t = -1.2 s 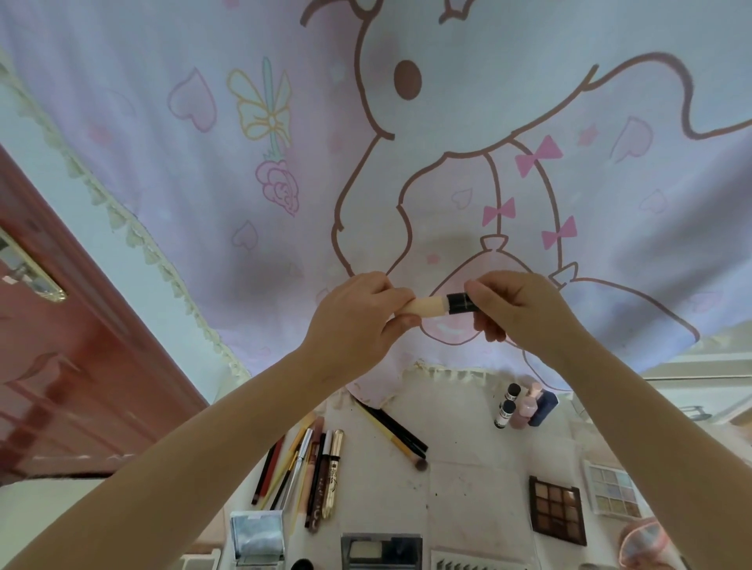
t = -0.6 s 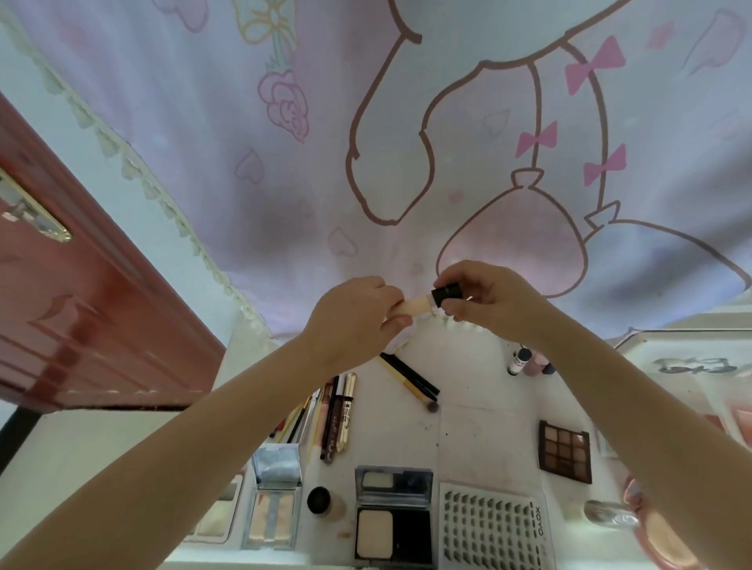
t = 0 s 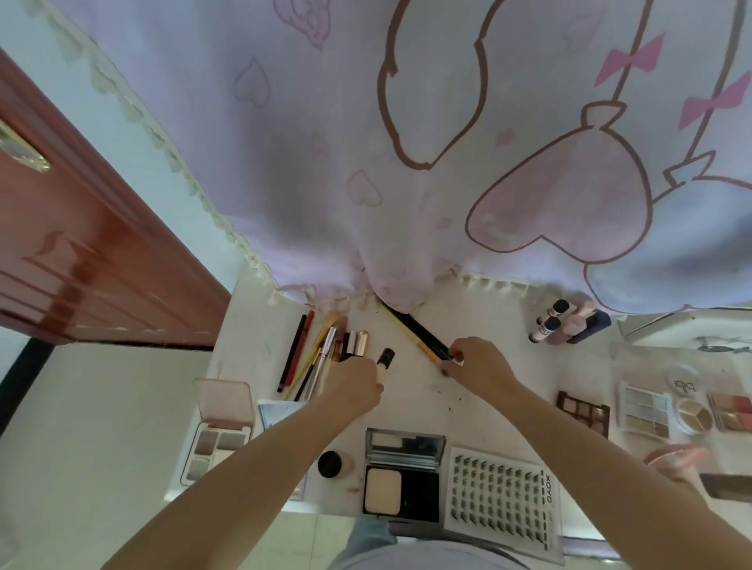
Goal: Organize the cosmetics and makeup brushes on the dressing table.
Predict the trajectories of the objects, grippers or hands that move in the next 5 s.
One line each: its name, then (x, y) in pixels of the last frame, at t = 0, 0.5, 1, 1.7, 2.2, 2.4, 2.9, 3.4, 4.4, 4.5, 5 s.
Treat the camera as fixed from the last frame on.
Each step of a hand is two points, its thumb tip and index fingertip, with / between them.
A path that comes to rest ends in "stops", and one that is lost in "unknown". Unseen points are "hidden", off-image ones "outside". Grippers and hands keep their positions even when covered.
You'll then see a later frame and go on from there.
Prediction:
beige concealer tube with black cap: (382, 365) (367, 359) hidden hidden hidden hidden (373, 393) stops
yellow-handled makeup brush: (415, 340) (408, 339) (437, 334) (383, 341) (380, 362) (379, 373) (375, 407) stops
long black eyebrow pencil: (411, 328) (411, 328) (411, 328) (409, 335) (415, 349) (417, 320) (451, 325) (439, 334) (408, 353) (396, 352) (377, 363)
clear pencil cap: hidden hidden hidden hidden hidden (435, 270) (532, 313) (518, 321) (437, 330) (420, 321) hidden
left hand: (381, 377)/(367, 371) (372, 372)/(366, 364) (422, 334)/(417, 328) (374, 374)/(370, 344) (411, 335)/(419, 340) (419, 320)/(435, 326) (452, 323)/(434, 346) (439, 331)/(432, 358) (413, 347)/(410, 351) (401, 344)/(394, 352) (382, 358)/(370, 357)
right hand: (443, 357)/(449, 353) (430, 364)/(436, 367) (451, 317)/(463, 335) (434, 355)/(435, 356) (449, 380)/(450, 387) (488, 331)/(475, 326) (547, 303)/(541, 321) (519, 312)/(521, 328) (477, 326)/(468, 334) (458, 339)/(459, 339) (450, 347)/(449, 346)

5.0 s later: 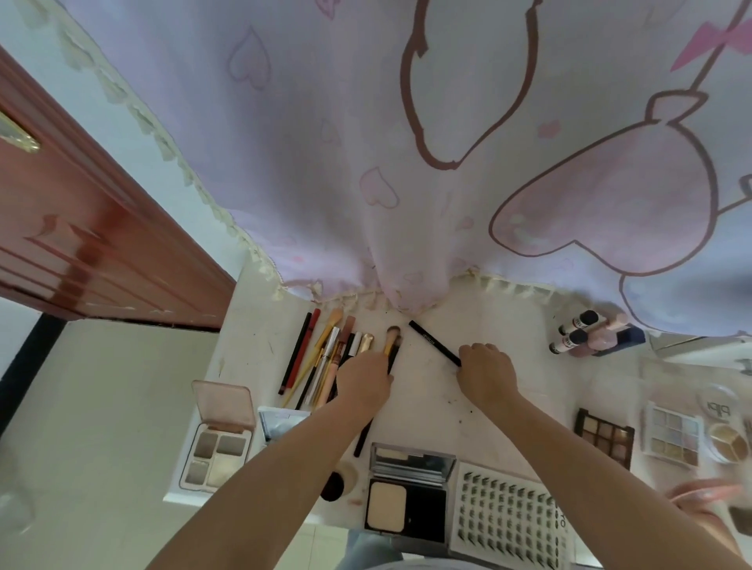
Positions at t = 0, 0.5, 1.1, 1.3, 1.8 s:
long black eyebrow pencil: (385, 374) (374, 431) stops
black eyeliner pen: (437, 344) (468, 334) (447, 304) (464, 322) (464, 338)
black eyeliner cap: hidden hidden (584, 316) (549, 333) (508, 356)
left hand: (390, 365)/(378, 362) (449, 333)/(449, 326) (444, 320)/(425, 347) (471, 363)/(438, 367) (459, 364)/(441, 382)
right hand: (465, 356)/(463, 354) (498, 326)/(489, 339) (600, 299)/(606, 343) (564, 309)/(570, 354) (515, 333)/(522, 371)

